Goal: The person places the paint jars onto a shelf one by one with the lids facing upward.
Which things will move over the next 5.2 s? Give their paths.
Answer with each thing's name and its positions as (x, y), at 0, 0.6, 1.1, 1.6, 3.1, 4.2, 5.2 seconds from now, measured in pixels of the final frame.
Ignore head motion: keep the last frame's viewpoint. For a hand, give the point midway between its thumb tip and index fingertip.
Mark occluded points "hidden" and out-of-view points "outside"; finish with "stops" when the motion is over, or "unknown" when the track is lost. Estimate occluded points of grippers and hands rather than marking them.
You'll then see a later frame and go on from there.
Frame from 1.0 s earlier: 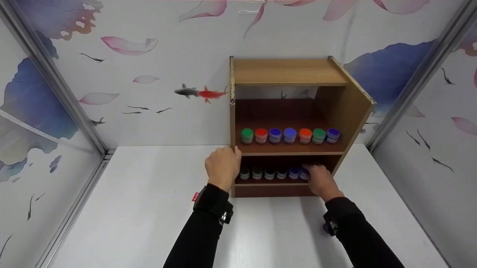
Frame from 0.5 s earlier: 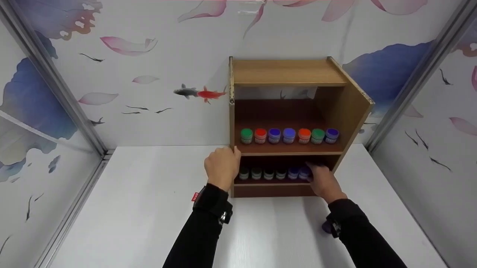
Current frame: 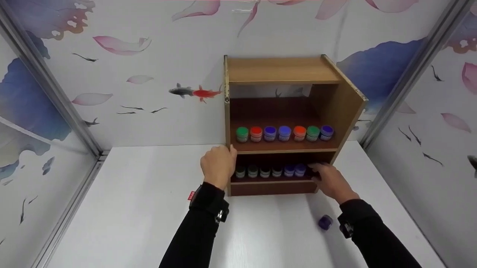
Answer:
small paint jar with purple lid: (325, 222) (325, 222) (325, 222) (324, 224) (320, 210) (318, 206) (320, 187)
right hand: (313, 173) (320, 191) (326, 212) (327, 222) (318, 208) (317, 205) (318, 185)

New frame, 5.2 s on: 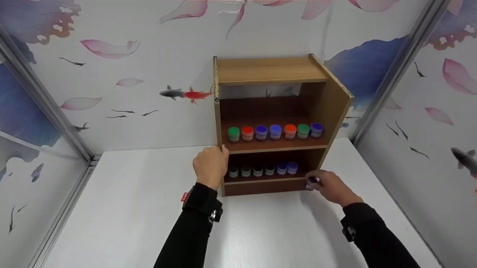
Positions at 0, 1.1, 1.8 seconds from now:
small paint jar with purple lid: (312, 183) (302, 168) (303, 169)
right hand: (310, 182) (304, 166) (305, 166)

